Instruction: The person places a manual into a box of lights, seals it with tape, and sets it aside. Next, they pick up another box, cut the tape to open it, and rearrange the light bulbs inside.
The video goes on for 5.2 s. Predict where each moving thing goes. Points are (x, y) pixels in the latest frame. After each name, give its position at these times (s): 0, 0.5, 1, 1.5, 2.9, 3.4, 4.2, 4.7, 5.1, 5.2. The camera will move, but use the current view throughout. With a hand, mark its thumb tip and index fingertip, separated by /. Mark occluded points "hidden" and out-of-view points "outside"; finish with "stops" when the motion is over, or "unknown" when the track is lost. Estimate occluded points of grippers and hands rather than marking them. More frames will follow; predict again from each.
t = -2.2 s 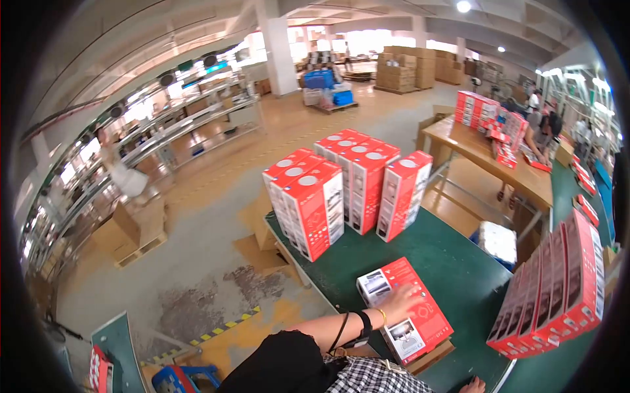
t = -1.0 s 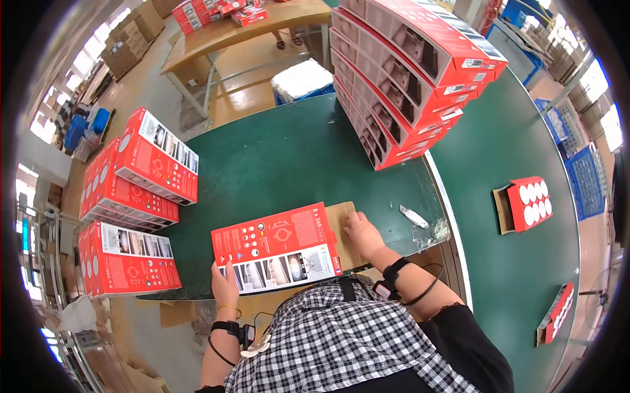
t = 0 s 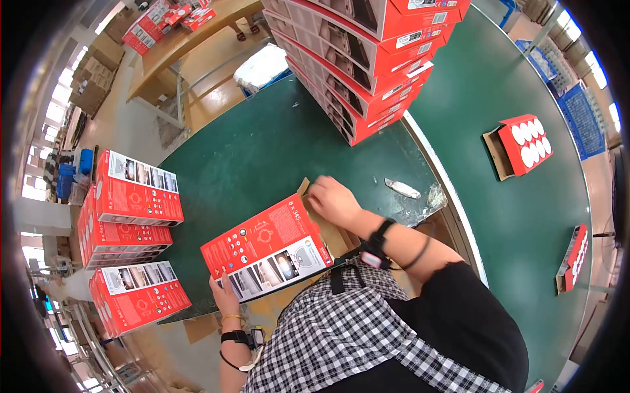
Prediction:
red Xanlite product box: (268, 251) (275, 247) (275, 246) (274, 249) (235, 236) (201, 233) stops
cardboard tray of eight lights: hidden hidden hidden (332, 207) (374, 220) (385, 223) (376, 213) (375, 215) (255, 247) (231, 254)
white paper manual: hidden hidden hidden hidden (377, 214) (391, 227) (287, 146) (293, 146) stops
left hand: (223, 275)/(214, 271) (228, 269)/(216, 262) (227, 273)/(220, 266) (212, 263)/(223, 255) (224, 271)/(215, 255) (339, 245)/(331, 227) (267, 164)/(268, 160) (315, 214)/(307, 217) (198, 269)/(201, 273) (185, 278)/(189, 284)
right hand: (312, 200)/(314, 194) (347, 266)/(348, 257) (348, 242)/(351, 240) (329, 224)/(337, 219) (436, 211)/(429, 211) (444, 208)/(437, 211) (434, 195)/(428, 197) (437, 194)/(429, 196) (326, 189)/(331, 184) (281, 195)/(291, 191)

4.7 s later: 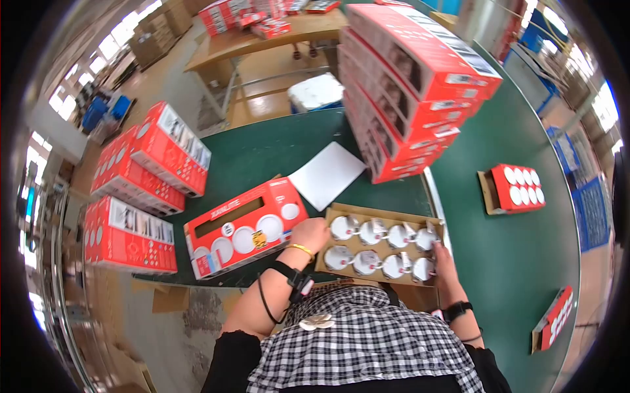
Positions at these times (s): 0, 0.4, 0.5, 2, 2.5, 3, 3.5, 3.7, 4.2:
cardboard tray of eight lights: (379, 247) (284, 234) (259, 233) (263, 237) stops
left hand: (329, 229)/(320, 231) (209, 237)/(208, 242) (190, 241)/(190, 248) (199, 234)/(201, 230) (201, 233)/(203, 230) (202, 233)/(203, 230) (205, 263)/(205, 260) stops
right hand: (436, 244)/(430, 245) (349, 206)/(352, 206) (311, 199)/(317, 201) (219, 244)/(210, 230) (216, 240)/(212, 230) (217, 241)/(211, 230) (224, 262)/(220, 249) stops

